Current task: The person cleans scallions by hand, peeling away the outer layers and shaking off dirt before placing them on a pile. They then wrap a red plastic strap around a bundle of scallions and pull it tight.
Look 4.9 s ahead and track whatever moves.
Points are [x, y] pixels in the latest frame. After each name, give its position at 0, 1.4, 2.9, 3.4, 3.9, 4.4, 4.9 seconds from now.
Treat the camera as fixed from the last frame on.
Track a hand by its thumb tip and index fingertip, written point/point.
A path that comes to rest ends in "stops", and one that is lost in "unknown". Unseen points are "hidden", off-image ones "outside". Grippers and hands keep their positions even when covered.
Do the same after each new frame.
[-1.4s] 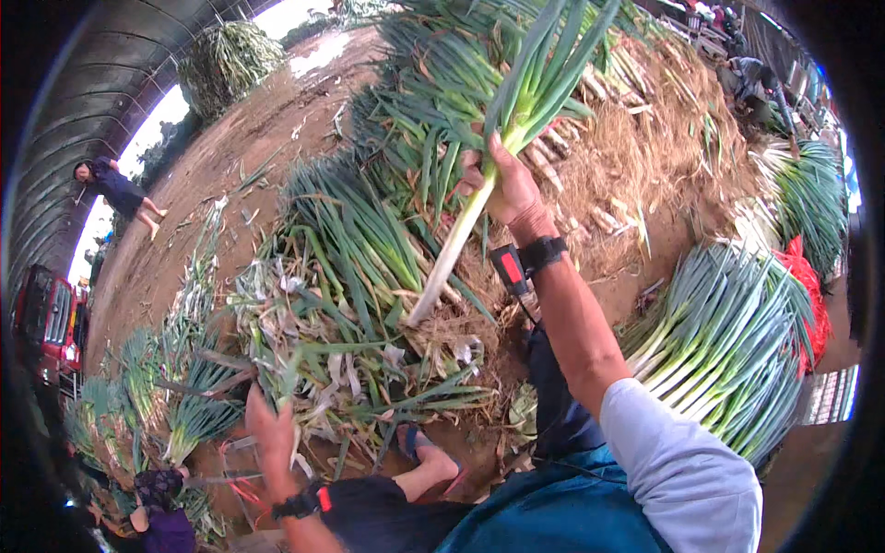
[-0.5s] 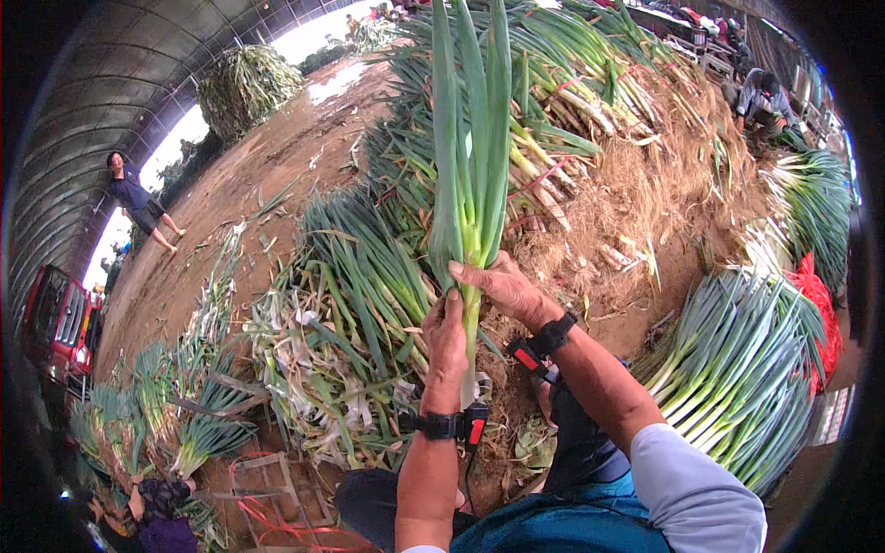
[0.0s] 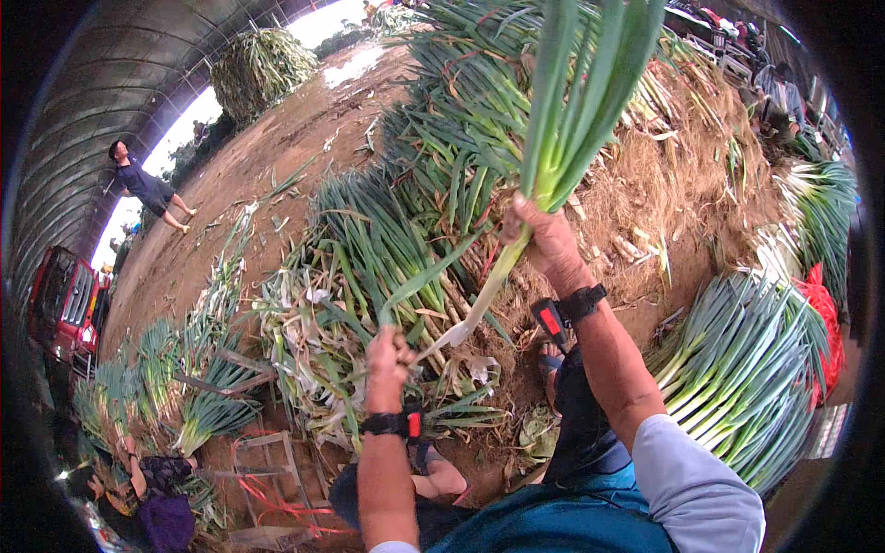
long scallion with straight green leaves: [542, 200] [450, 244] [437, 245] [484, 197] [511, 186] [575, 147] [600, 103]
left hand: [388, 322]/[400, 330] [451, 304]/[438, 286] [435, 316]/[431, 309] [382, 403]/[380, 402] [396, 361]/[369, 339] [482, 352]/[482, 342] [362, 399]/[353, 391]
right hand: [522, 199]/[517, 197] [463, 237]/[446, 248] [452, 257]/[431, 254] [497, 189]/[463, 195] [556, 149]/[491, 146] [560, 122]/[552, 136] [582, 78]/[581, 87]

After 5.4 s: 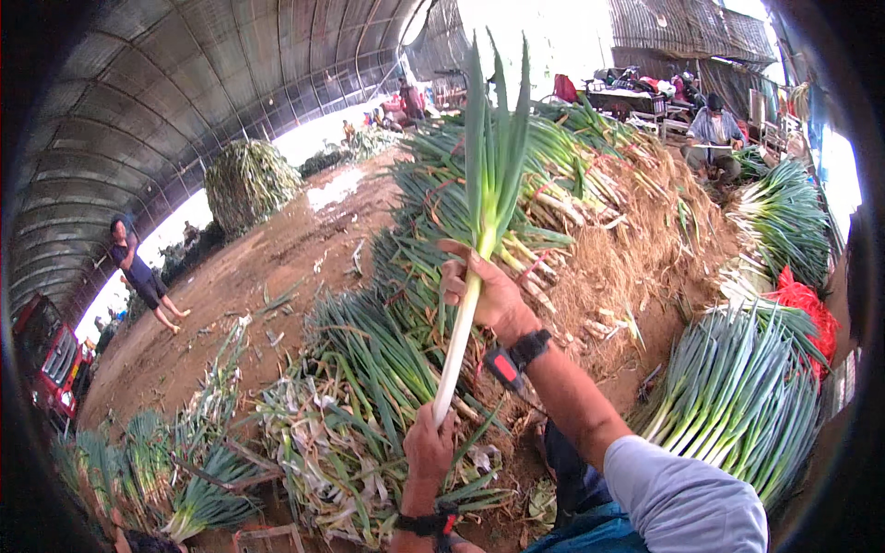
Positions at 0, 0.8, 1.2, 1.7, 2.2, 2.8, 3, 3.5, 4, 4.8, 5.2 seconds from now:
long scallion with straight green leaves: [484, 249] [479, 279] [459, 349] [456, 362] [439, 354] [524, 214] [525, 241] [557, 277] [653, 254] [748, 385] [697, 422]
left hand: [459, 417]/[436, 403] [401, 492]/[387, 487] [429, 349]/[423, 341] [388, 334]/[395, 339] [480, 442]/[455, 428] [418, 472]/[411, 462] [390, 418]/[369, 399] [446, 411]/[412, 385] [492, 396]/[489, 387] [457, 444]/[454, 429] [436, 456]/[433, 443]
right hand: [471, 256]/[445, 254] [463, 286]/[444, 276] [450, 378]/[427, 364] [451, 393]/[429, 374] [426, 375]/[403, 360] [487, 220]/[486, 219] [501, 242]/[500, 247] [530, 270]/[528, 276] [642, 249]/[641, 259] [734, 386]/[737, 382] [685, 428]/[684, 437]

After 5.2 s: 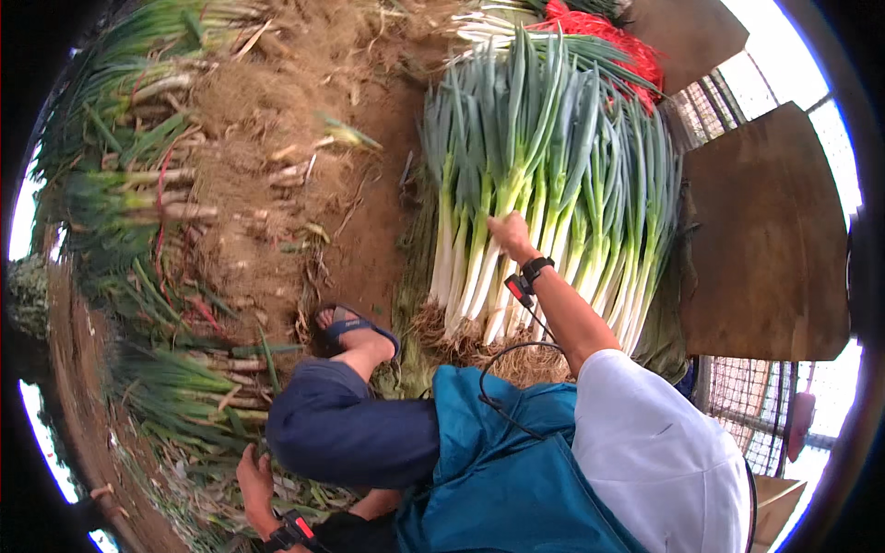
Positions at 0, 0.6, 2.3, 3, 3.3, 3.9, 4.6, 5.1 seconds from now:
long scallion with straight green leaves: [509, 200] [476, 194] hidden hidden hidden hidden hidden hidden
scallion with a bent outer leaf: hidden hidden [212, 360] [125, 443] [178, 467] [130, 489] [151, 404] [168, 417]
left hand: [266, 454]/[253, 441] [270, 474]/[257, 460] [272, 353]/[272, 367] [176, 496]/[186, 486] [298, 518]/[296, 515] [219, 508]/[228, 490] [268, 452]/[260, 445] [191, 458]/[195, 452]
right hand: [495, 217]/[501, 226] [487, 242]/[499, 238] [193, 372]/[175, 366] [175, 399]/[193, 397] [172, 457]/[186, 464] [174, 498]/[177, 483] [143, 401]/[148, 403] [186, 411]/[175, 413]

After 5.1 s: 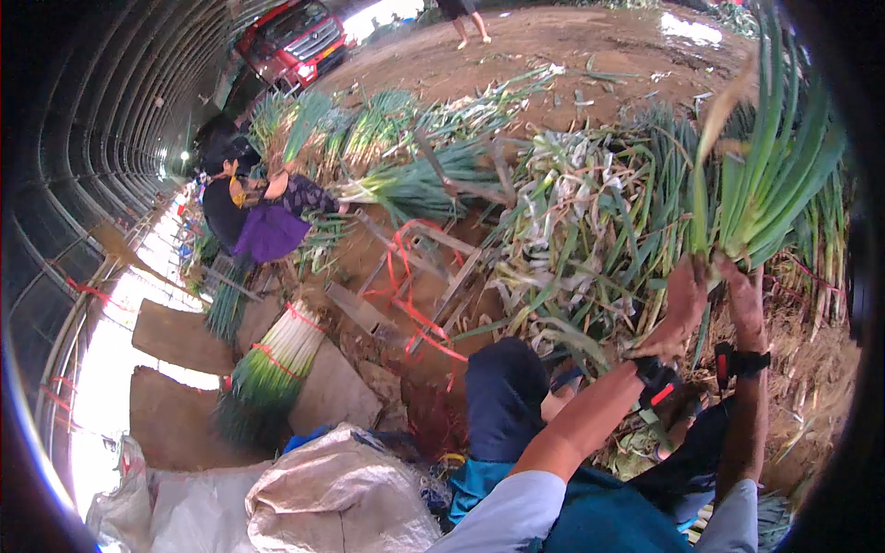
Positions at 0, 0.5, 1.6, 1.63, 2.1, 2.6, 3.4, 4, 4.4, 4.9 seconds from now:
scallion with a bent outer leaf: [733, 252] [741, 221] [717, 200] [721, 195] [716, 190] [721, 218] [737, 226] [786, 237] [768, 246] [761, 257]
left hand: [700, 258]/[697, 259] [677, 295]/[669, 275] [661, 291]/[664, 305] [666, 287]/[669, 302] [670, 293]/[665, 286] [649, 315]/[651, 316] [671, 324]/[671, 315] [701, 323]/[701, 287] [721, 294]/[705, 273] [743, 274]/[729, 265]
right hand: [726, 269]/[722, 250] [758, 228]/[753, 207] [699, 265]/[700, 264] [695, 281]/[695, 280] [739, 249]/[748, 225] [809, 195]/[804, 191] [707, 305]/[701, 289] [792, 237]/[764, 217] [779, 228]/[772, 225] [763, 239]/[756, 239]

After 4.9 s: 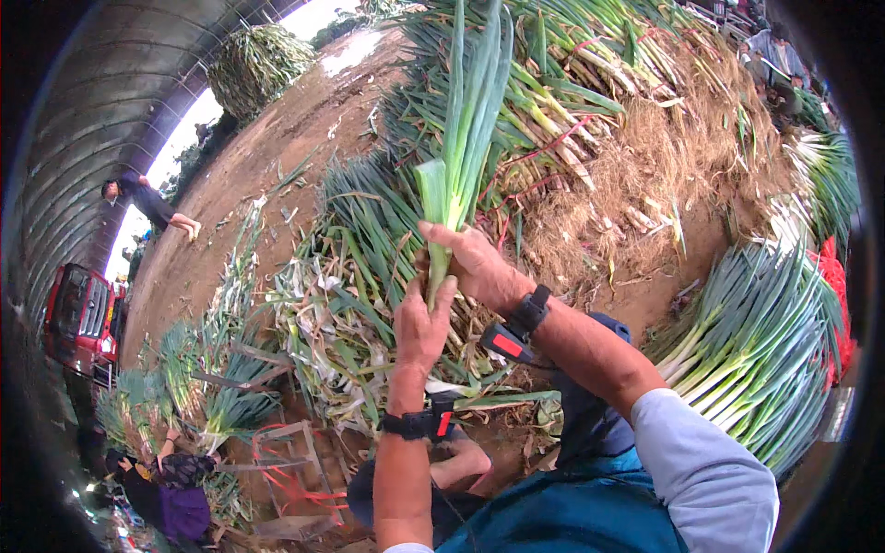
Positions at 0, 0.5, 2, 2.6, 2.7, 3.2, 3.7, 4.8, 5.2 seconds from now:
scallion with a bent outer leaf: [442, 242] [436, 247] [480, 198] [503, 167] [507, 169] [588, 162] [587, 162] [628, 169] [626, 167]
left hand: [437, 279]/[429, 276] [418, 288]/[418, 280] [399, 381]/[371, 346] [461, 350]/[468, 332] [457, 346]/[461, 340] [341, 401]/[332, 384] [444, 296]/[433, 297] [462, 277]/[439, 247] [363, 333]/[349, 317]
right hand: [423, 236]/[424, 237] [421, 247]/[419, 236] [477, 170]/[470, 168] [485, 158]/[484, 168] [497, 154]/[495, 162] [587, 134]/[582, 145] [569, 138]/[564, 142] [623, 147]/[622, 157] [625, 142]/[627, 161]

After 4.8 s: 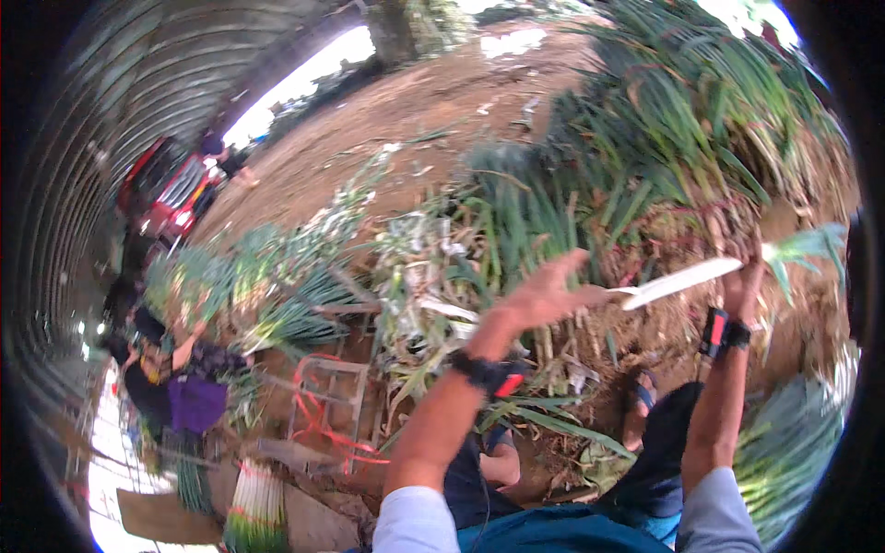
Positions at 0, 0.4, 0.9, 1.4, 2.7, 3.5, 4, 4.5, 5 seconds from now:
scallion with a bent outer leaf: [758, 254] [754, 252] [682, 246] [596, 247] [770, 170] [775, 231] hidden hidden hidden
left hand: [604, 293]/[588, 256] [479, 307]/[469, 287] [582, 246]/[570, 219] [519, 80]/[513, 93] [419, 310]/[414, 303] [607, 330]/[607, 266] [612, 358]/[625, 329] [756, 426]/[778, 393] [704, 502]/[713, 487]
right hand: [761, 233]/[757, 242] [761, 229]/[757, 246] [657, 228]/[645, 226] [568, 250]/[585, 203] [784, 119]/[772, 119] [812, 154]/[792, 179] unknown

